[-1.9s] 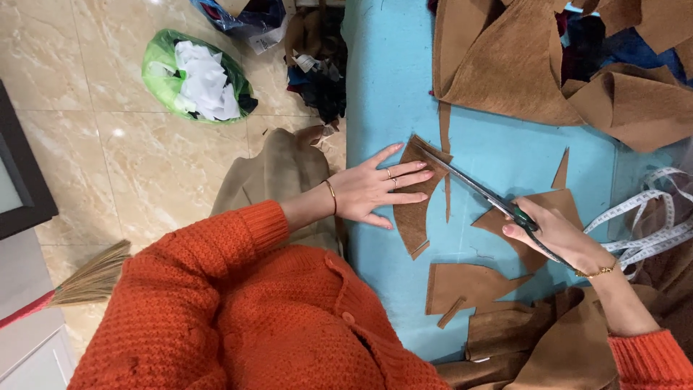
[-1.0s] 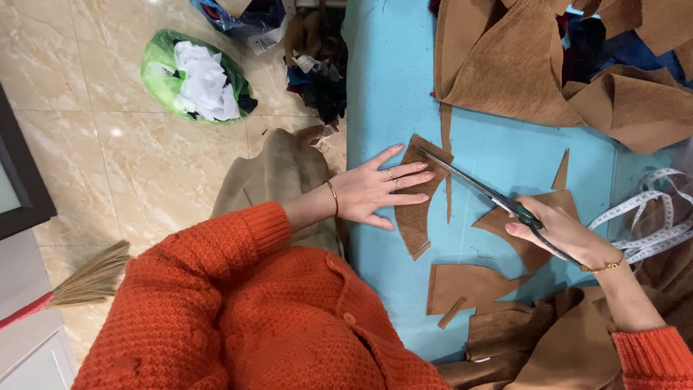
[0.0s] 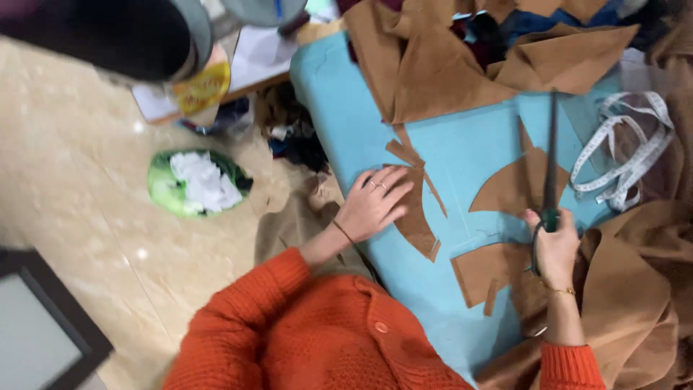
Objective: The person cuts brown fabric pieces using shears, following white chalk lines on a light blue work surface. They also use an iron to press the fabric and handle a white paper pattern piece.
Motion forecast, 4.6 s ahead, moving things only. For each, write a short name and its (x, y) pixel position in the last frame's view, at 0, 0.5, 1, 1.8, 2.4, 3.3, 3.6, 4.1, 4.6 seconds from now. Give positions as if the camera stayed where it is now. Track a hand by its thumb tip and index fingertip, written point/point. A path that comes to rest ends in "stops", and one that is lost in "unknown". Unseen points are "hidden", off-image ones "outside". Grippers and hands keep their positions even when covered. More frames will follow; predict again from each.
large black-handled shears: (550, 200) (575, 209) (555, 211) stops
left hand: (408, 210)/(409, 183) (417, 184)/(414, 174) unknown
right hand: (529, 213)/(542, 217) (547, 225)/(584, 228) (491, 339)/(525, 354) outside outside outside outside outside outside

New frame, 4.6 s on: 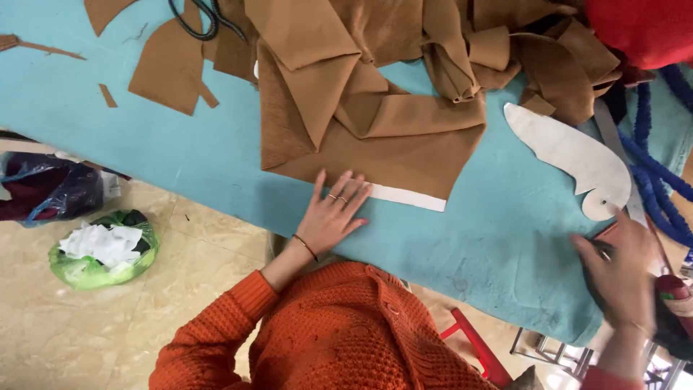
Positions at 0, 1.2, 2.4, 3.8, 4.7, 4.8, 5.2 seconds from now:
brown fabric panel with white strip: (352, 125) (352, 125) (361, 116) outside outside outside outside
left hand: (369, 222)/(372, 185) (417, 234)/(441, 197) (294, 119)/(288, 110) outside outside outside outside
right hand: (576, 240)/(616, 206) (502, 207)/(522, 189) (466, 144)/(472, 136) outside (415, 31)/(406, 7) (428, 46)/(415, 18) (429, 18)/(417, 12)

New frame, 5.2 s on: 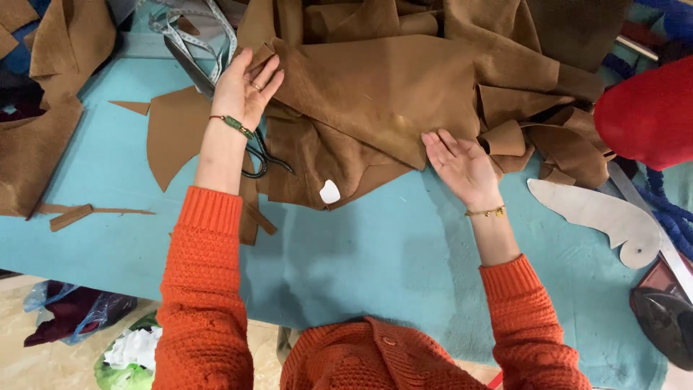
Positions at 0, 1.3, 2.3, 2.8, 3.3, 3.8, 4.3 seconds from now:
brown fabric panel with white strip: (374, 92) (374, 57) (374, 63) (381, 68) (388, 35) (342, 57) (339, 71)
left hand: (248, 51)/(253, 52) (237, 147)/(242, 153) (368, 139)/(333, 93) (368, 77)/(362, 72) (303, 98)/(284, 106) (247, 101)/(250, 100) (313, 205)/(306, 191)
right hand: (456, 141)/(442, 132) outside outside/(393, 1) (404, 13)/(403, 14) outside (464, 99)/(458, 101) (333, 195)/(328, 177)

